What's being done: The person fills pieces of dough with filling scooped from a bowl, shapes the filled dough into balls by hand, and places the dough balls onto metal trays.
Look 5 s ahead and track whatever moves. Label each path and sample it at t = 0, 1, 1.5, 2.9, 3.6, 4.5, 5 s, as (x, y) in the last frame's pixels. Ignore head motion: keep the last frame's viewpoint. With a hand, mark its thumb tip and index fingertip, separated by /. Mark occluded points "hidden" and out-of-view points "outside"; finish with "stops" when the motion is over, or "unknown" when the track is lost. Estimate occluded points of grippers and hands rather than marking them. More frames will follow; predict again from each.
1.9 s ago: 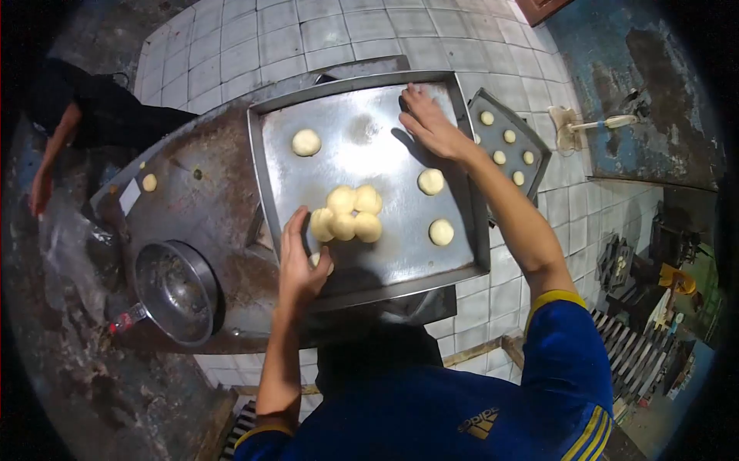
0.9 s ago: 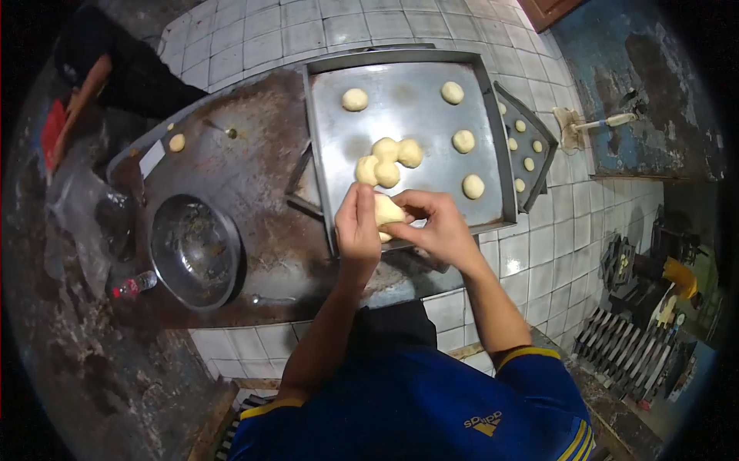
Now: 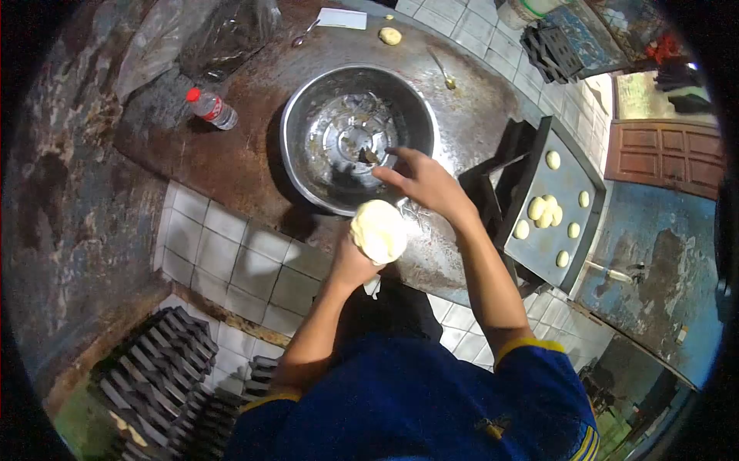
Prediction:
pale dough ball: (379, 230) (332, 177) (330, 159) (610, 320) (620, 337) (609, 358) (575, 415)
lump of brown filling: (368, 156) (375, 173) (420, 167) (622, 327) hidden hidden hidden
left hand: (396, 251)/(382, 216) (367, 183)/(357, 164) (353, 166)/(353, 151) (613, 342)/(616, 320) (629, 340)/(627, 325) (620, 364)/(620, 349) (589, 447)/(605, 433)
right hand: (378, 173)/(396, 159) (374, 189)/(373, 171) (428, 173)/(410, 152) (617, 337)/(623, 325) (626, 353)/(636, 340) (608, 384)/(628, 374) (567, 439)/(583, 416)

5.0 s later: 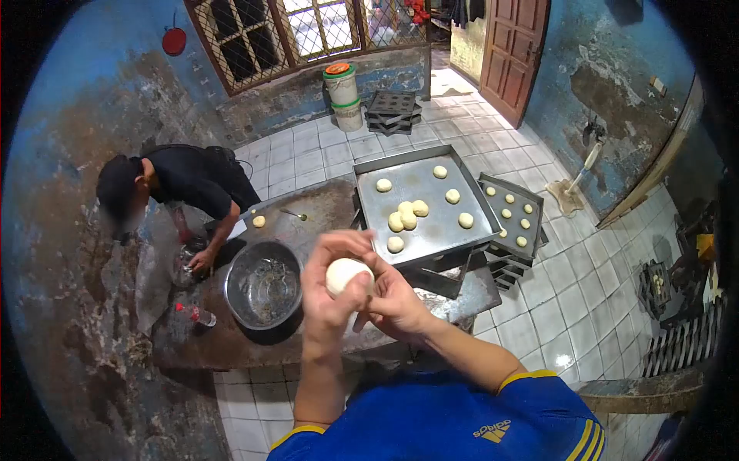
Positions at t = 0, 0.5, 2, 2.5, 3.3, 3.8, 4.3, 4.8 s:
pale dough ball: (349, 278) (329, 324) (432, 232) stops
pale dough ball: (420, 209) (420, 209) (420, 209) (429, 201) (318, 288) (329, 290) (367, 274) (395, 268)
left hand: (366, 275)/(358, 247) (352, 324)/(317, 285) (411, 209)/(403, 195) (407, 194)/(402, 187) (232, 311)/(234, 290) (246, 299)/(240, 280) (335, 257)/(352, 271) (371, 247)/(381, 259)
right hand: (360, 299)/(349, 269) (331, 322)/(321, 297) (425, 197)/(421, 191) (431, 188)/(422, 191) (312, 293)/(312, 288) (321, 304)/(321, 295) (359, 283)/(359, 269) (385, 241)/(384, 246)

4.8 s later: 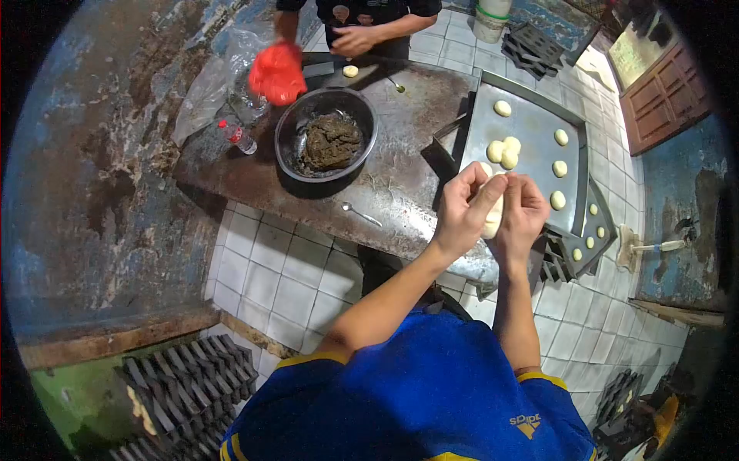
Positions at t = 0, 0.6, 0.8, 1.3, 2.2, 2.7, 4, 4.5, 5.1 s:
pale dough ball: (491, 210) (345, 179) (296, 176) (264, 171) (277, 156) (303, 138) (379, 250) (387, 192) (386, 167)
left hand: (491, 175)/(490, 194) (356, 182)/(348, 159) (301, 175)/(296, 164) (269, 167)/(269, 162) (287, 156)/(282, 153) (314, 147)/(321, 141) (337, 262)/(352, 254) (346, 215)/(341, 181) (375, 161)/(362, 117)
right hand: (505, 177)/(498, 180) (317, 134)/(325, 123) (320, 126)/(330, 110) (333, 129)/(338, 117) (317, 119)/(321, 114) (303, 155)/(299, 137) (356, 261)/(355, 252) (364, 198)/(374, 177) (378, 196)/(388, 175)

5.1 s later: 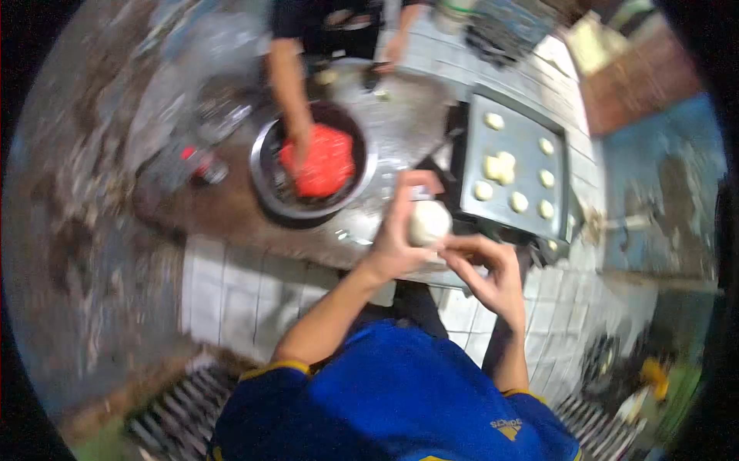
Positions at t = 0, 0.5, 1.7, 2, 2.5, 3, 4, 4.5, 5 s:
pale dough ball: (428, 221) (533, 196) (524, 167) stops
pale dough ball: (505, 175) (505, 175) (511, 182) (528, 174) (435, 149) (317, 191) (259, 216) (274, 159) (310, 150)
lump of brown filling: hidden hidden hidden hidden hidden hidden (285, 145) (268, 151) (306, 137)
left hand: (446, 236)/(427, 182) (543, 200)/(546, 164) (509, 171)/(513, 156) (538, 150)/(539, 165) (437, 114)/(433, 123) (329, 191)/(317, 175) (257, 212)/(251, 210) (284, 160)/(274, 145) (320, 162)/(325, 132)
right hand: (447, 270)/(449, 243) (554, 191)/(552, 178) (529, 182)/(521, 175) (544, 177)/(539, 168) (440, 116)/(436, 122) (289, 160)/(298, 161) (279, 149)/(280, 146) (279, 156)/(255, 147) (300, 158)/(289, 116)

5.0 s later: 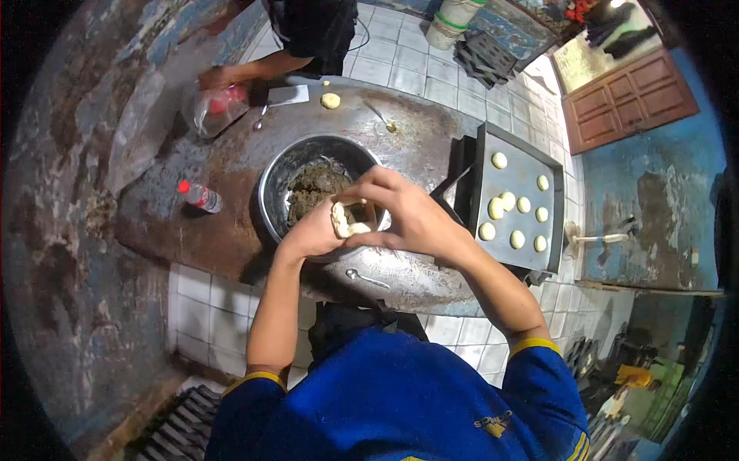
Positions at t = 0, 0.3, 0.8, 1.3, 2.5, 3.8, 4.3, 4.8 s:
pale dough ball: (352, 219) (366, 206) (387, 207) (456, 201) (552, 206) (523, 169) stops
pale dough ball: (507, 201) (507, 201) (507, 201) (507, 201) hidden (504, 201) (526, 218) (456, 204)
left hand: (368, 237)/(370, 202) (389, 225)/(387, 195) (395, 195)/(413, 200) (530, 214)/(521, 183) (573, 218)/(571, 195) (519, 219)/(517, 211) (524, 201)/(517, 203) (452, 171)/(456, 191)
right hand: (360, 246)/(346, 195) (390, 207)/(379, 182) (413, 210)/(412, 188) (487, 216)/(496, 193) (593, 229)/(594, 213) (519, 208)/(514, 197) (546, 220)/(538, 212) (466, 182)/(461, 187)

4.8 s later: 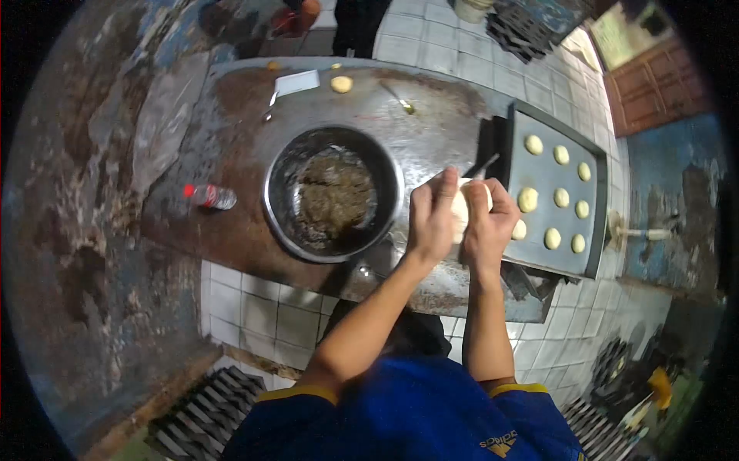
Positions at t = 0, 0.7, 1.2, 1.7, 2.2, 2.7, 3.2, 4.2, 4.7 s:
pale dough ball: (464, 207) (312, 262) (268, 299) (275, 260) (296, 221) (438, 328) (511, 384) (538, 414) (511, 339)
lump of brown filling: hidden hidden (306, 193) (273, 198) (266, 233) (447, 401) hidden hidden hidden
left hand: (446, 171)/(458, 194) (291, 262)/(288, 253) (251, 296)/(250, 290) (258, 265)/(254, 259) (286, 243)/(282, 221) (452, 417)/(478, 377) (544, 424)/(546, 411) outside (541, 387)/(558, 362)
right hand: (469, 183)/(465, 189) (280, 219)/(286, 198) (316, 205)/(306, 192) (268, 199)/(270, 194) (282, 272)/(242, 253) (450, 421)/(466, 396) (526, 450)/(564, 437) outside (535, 423)/(569, 395)

